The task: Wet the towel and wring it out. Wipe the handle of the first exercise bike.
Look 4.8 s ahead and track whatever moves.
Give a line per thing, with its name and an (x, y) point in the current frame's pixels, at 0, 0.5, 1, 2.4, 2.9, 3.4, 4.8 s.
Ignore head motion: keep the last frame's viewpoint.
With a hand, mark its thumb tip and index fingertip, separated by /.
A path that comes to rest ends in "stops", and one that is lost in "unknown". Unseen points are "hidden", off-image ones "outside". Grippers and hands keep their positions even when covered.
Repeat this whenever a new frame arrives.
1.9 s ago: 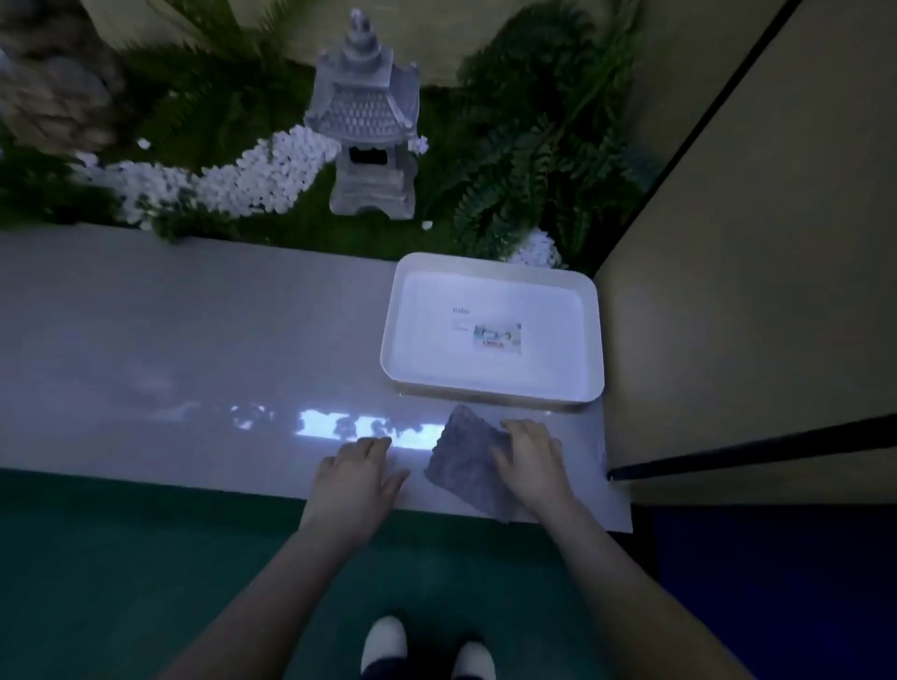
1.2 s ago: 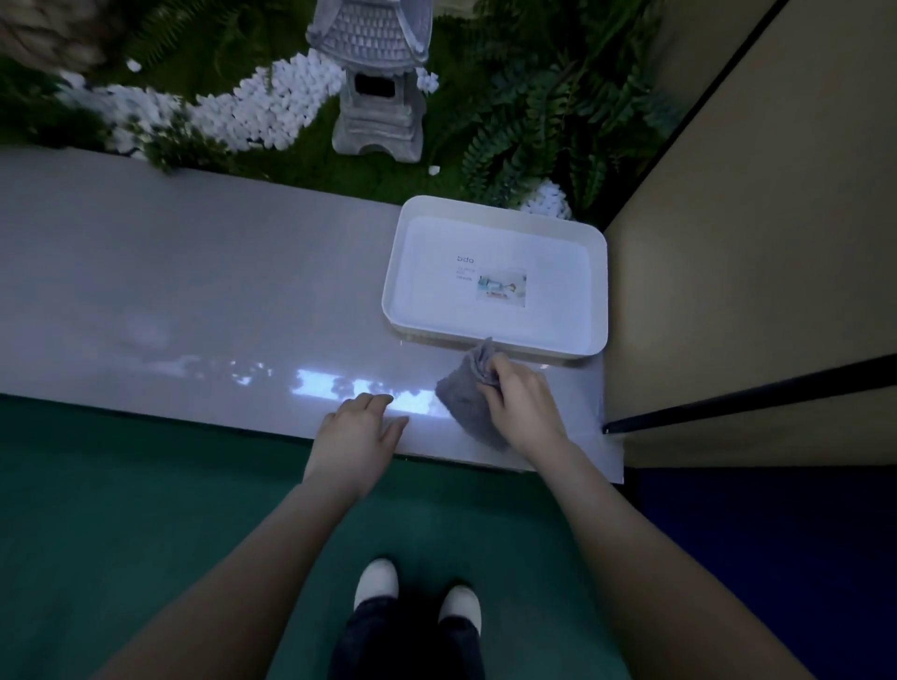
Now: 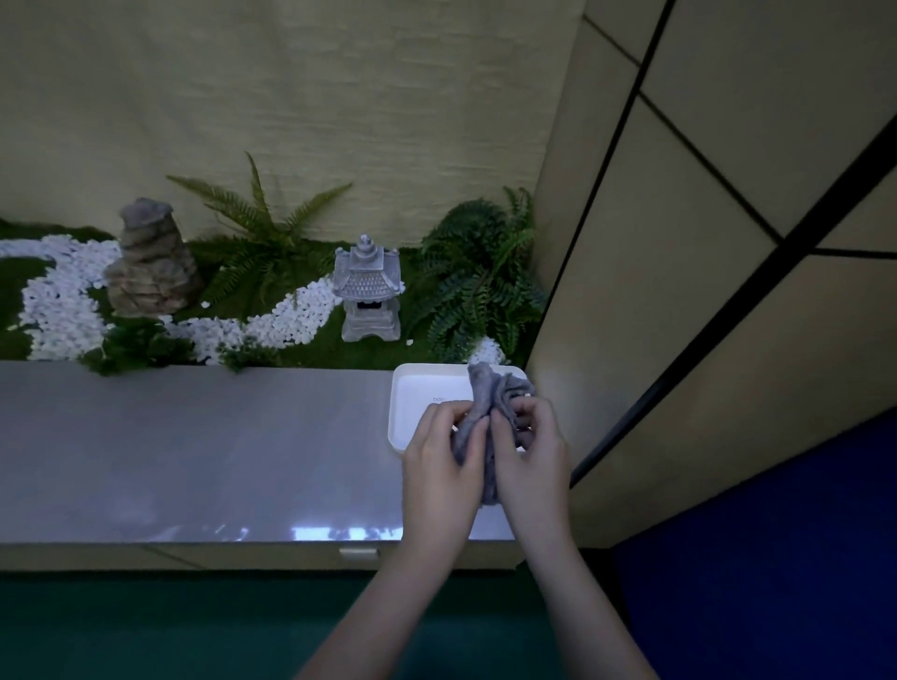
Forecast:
small gray towel: (488, 421) (486, 440) (339, 478) hidden hidden hidden hidden
left hand: (476, 419)/(480, 416) (442, 455)/(466, 450) (230, 519)/(238, 502) unknown
right hand: (495, 409)/(499, 413) (496, 407)/(495, 415) (327, 440)/(337, 453) unknown

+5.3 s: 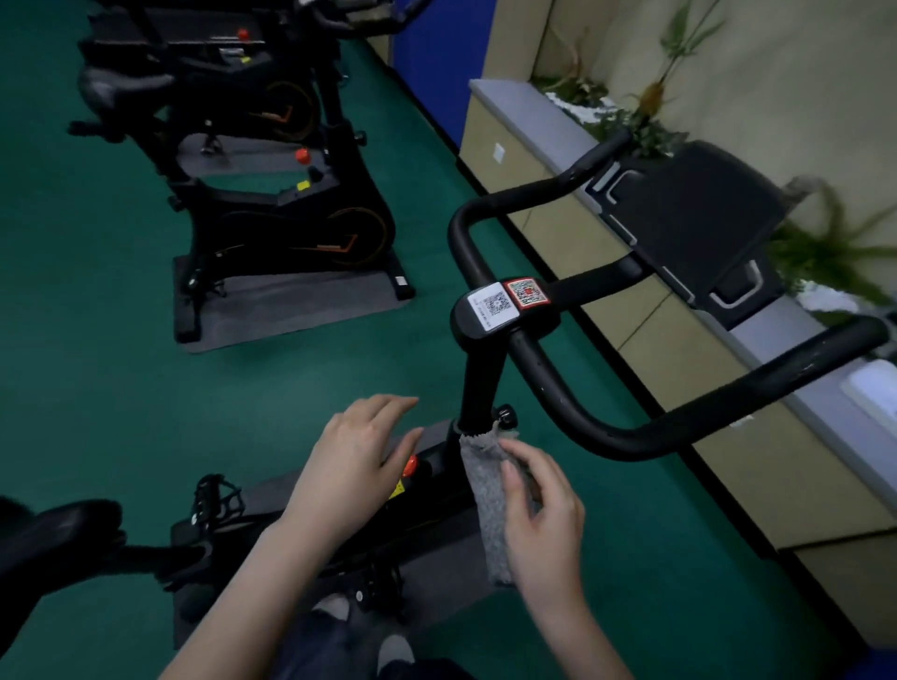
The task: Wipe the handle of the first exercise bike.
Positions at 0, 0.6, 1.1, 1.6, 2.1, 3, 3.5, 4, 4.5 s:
small gray towel: (488, 502) (527, 362) (535, 331) (552, 352) (537, 382) (551, 373) (552, 377) (581, 401) (571, 410)
left hand: (419, 428)/(416, 397) (488, 311)/(501, 289) (496, 306)/(511, 286) (510, 308)/(526, 293) (506, 305)/(526, 292) (508, 307)/(529, 291) (507, 308)/(530, 293) (525, 333)/(534, 329) (520, 331)/(535, 330)
right hand: (504, 463)/(494, 442) (558, 346)/(563, 324) (527, 333)/(539, 325) (546, 353)/(560, 340) (555, 379)/(570, 366) (551, 327)/(552, 333) (547, 327)/(545, 340) (585, 387)/(593, 387) (577, 404)/(595, 405)

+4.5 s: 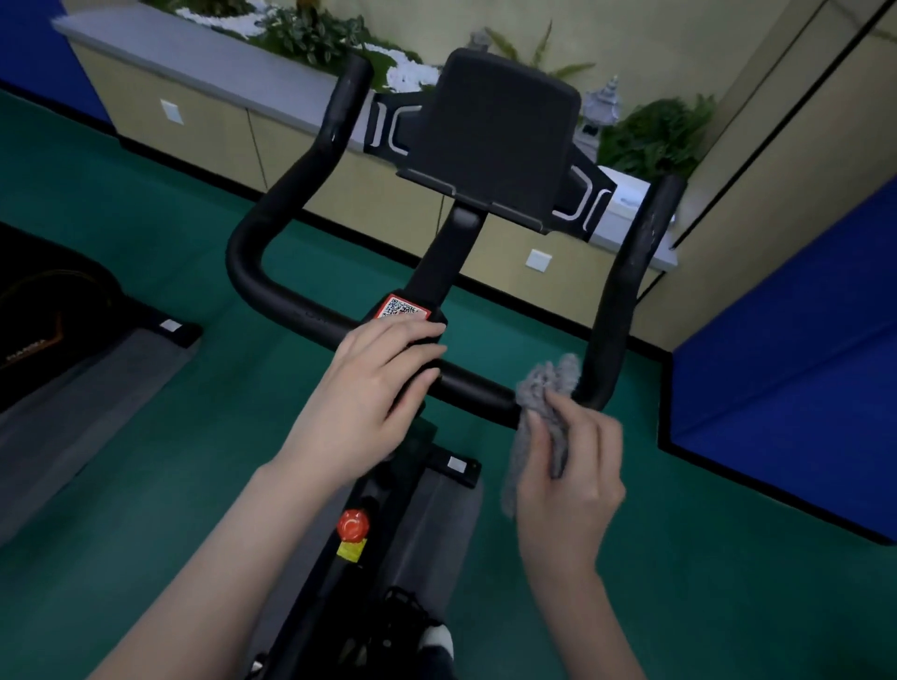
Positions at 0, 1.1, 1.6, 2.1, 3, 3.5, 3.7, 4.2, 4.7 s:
small gray towel: (541, 418) (432, 449) (470, 452) (475, 452) (587, 400) (598, 394) (568, 389) (571, 384) (560, 381)
left hand: (436, 372)/(441, 353) (414, 371)/(432, 359) (452, 390)/(453, 353) (461, 394)/(450, 359) (513, 417)/(499, 382) stops
right hand: (546, 411)/(554, 396) (449, 422)/(457, 397) (484, 431)/(495, 401) (489, 433)/(494, 409) (572, 415)/(579, 388) (584, 401)/(595, 378) (556, 404)/(559, 385) (547, 375)/(548, 371) (550, 369)/(550, 373)

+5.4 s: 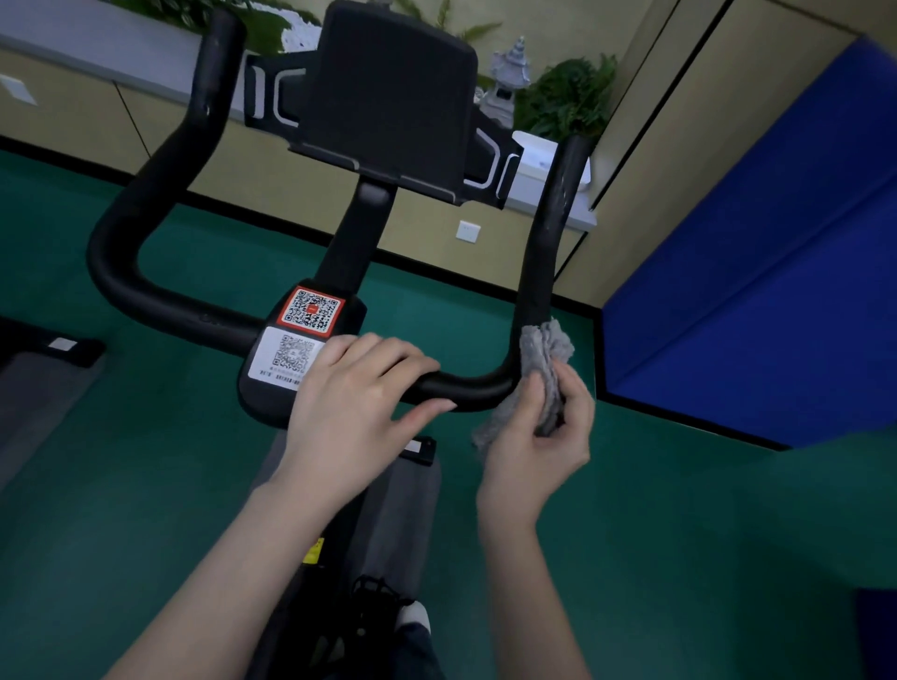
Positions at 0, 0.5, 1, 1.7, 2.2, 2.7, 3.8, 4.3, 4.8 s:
small gray towel: (534, 379) (487, 417) (445, 451) (523, 411) (547, 345) (525, 327) (506, 312) (527, 304) (553, 323)
left hand: (450, 392)/(427, 364) (450, 392)/(427, 364) (450, 393)/(430, 363) (489, 392)/(466, 373) (495, 390)/(473, 378) (501, 392)/(475, 380) (497, 393)/(476, 381) (494, 388)/(475, 384) (516, 373)/(482, 359)

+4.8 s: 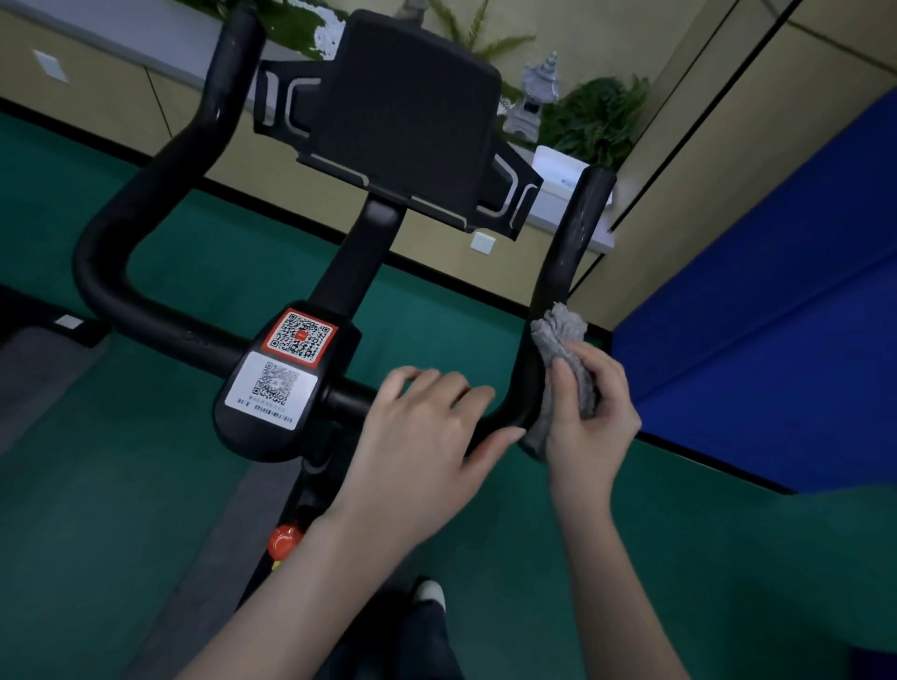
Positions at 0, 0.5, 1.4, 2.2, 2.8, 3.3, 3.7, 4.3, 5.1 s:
small gray towel: (558, 367) (548, 406) (491, 482) (490, 487) (565, 368) (531, 323) (524, 336) (529, 307) (570, 332)
left hand: (513, 423)/(479, 399) (522, 414)/(495, 398) (514, 419)/(485, 394) (510, 427)/(489, 397) (537, 410)/(502, 398) (536, 413)/(503, 397) (535, 411)/(495, 402) (557, 401)/(505, 387) (553, 356)/(533, 314)
right hand: (562, 364)/(563, 346) (563, 387)/(554, 382) (498, 433)/(485, 424) (490, 441)/(479, 421) (558, 371)/(557, 352) (524, 338)/(513, 330) (502, 353)/(507, 348) (534, 318)/(523, 312) (573, 322)/(584, 308)

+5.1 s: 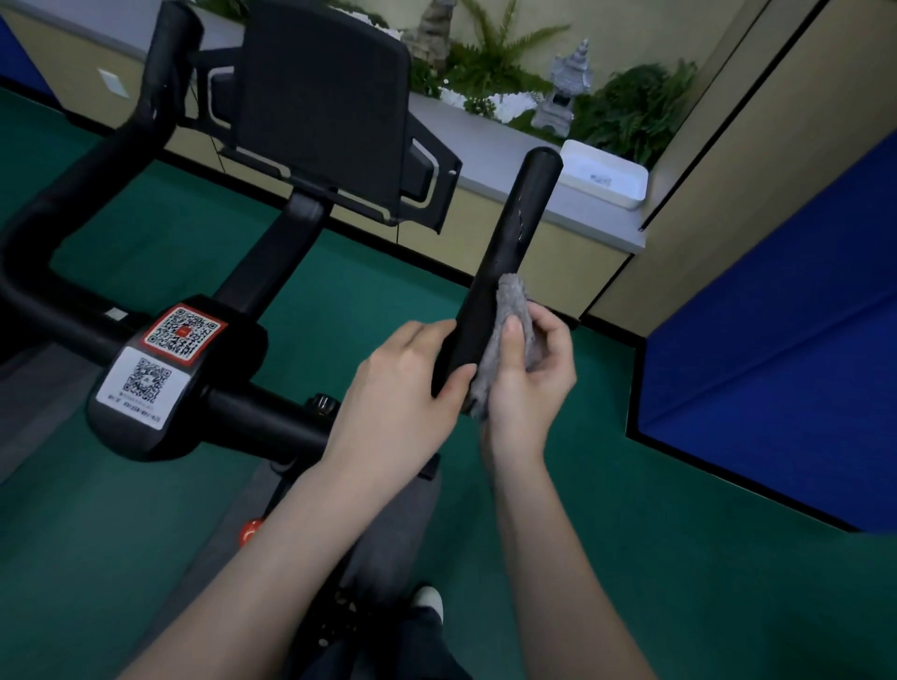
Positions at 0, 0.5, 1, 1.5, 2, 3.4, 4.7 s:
small gray towel: (503, 336) (480, 368) (461, 454) (506, 332) (514, 262) (535, 260) (495, 329)
left hand: (470, 362)/(457, 315) (469, 367)/(463, 319) (470, 365)/(453, 326) (472, 365)/(462, 327) (470, 362)/(457, 325) (489, 320)/(477, 279) (495, 320)/(484, 275)
right hand: (509, 325)/(517, 310) (489, 343)/(479, 332) (457, 393)/(443, 374) (512, 316)/(515, 295) (508, 271)/(504, 249) (540, 244)/(546, 222) (505, 293)/(494, 283)

